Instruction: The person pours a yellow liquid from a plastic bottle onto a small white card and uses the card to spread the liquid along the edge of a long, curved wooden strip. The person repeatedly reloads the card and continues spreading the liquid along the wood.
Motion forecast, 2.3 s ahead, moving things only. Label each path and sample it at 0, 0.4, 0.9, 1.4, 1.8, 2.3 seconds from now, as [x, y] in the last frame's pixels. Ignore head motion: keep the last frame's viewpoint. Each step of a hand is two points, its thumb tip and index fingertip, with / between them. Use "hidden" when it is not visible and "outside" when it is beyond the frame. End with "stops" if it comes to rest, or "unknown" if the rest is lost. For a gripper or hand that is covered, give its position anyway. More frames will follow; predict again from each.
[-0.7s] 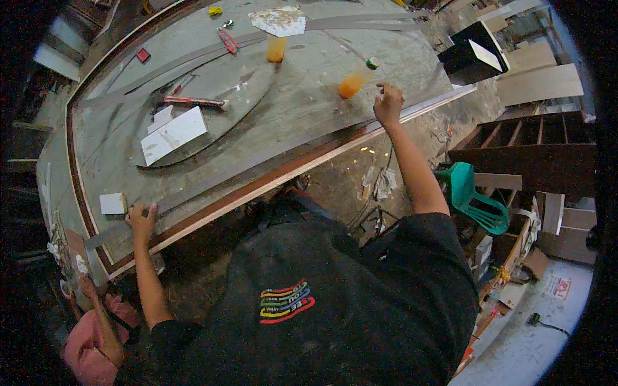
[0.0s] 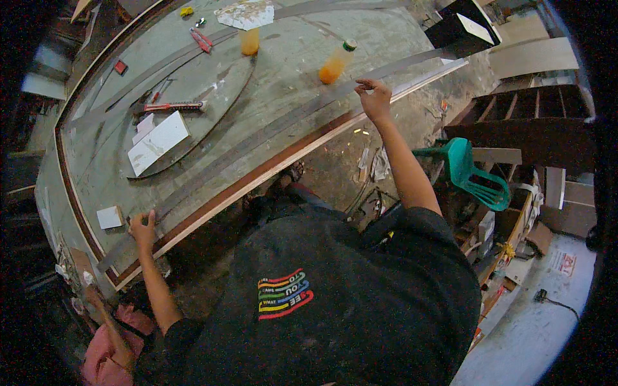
long grey laminate edging strip: [262, 136] [246, 141] stops
left hand: [153, 213]/[146, 218] [152, 211]/[141, 206] [265, 197]/[260, 179] [239, 201]/[237, 191] [218, 193]/[205, 180] [248, 153]/[237, 147]
right hand: [359, 88]/[359, 80] [320, 124]/[316, 113] [259, 184]/[255, 169] [257, 203]/[249, 180] [237, 230]/[220, 195] [293, 135]/[283, 114]

